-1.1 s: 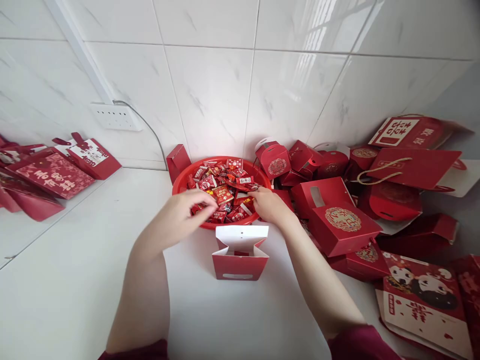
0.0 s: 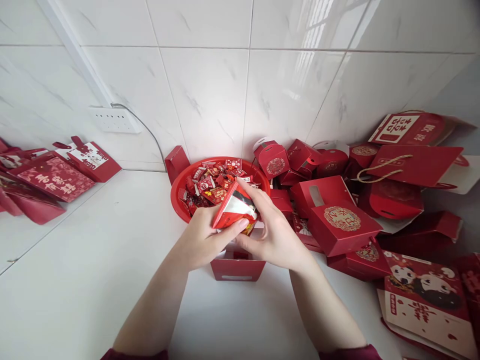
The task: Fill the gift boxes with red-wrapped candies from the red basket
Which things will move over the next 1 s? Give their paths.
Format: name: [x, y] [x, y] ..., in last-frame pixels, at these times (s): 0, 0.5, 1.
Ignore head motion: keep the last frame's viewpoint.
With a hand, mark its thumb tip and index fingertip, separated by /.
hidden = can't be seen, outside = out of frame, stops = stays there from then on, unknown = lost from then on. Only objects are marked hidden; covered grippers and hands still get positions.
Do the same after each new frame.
orange-red and white snack packet: [235, 208] [254, 202] [259, 212]
left hand: [246, 219]/[240, 230] [255, 220]/[256, 201] [251, 229]/[245, 236]
right hand: [235, 231]/[235, 180] [261, 203]/[264, 204] [253, 218]/[252, 204]

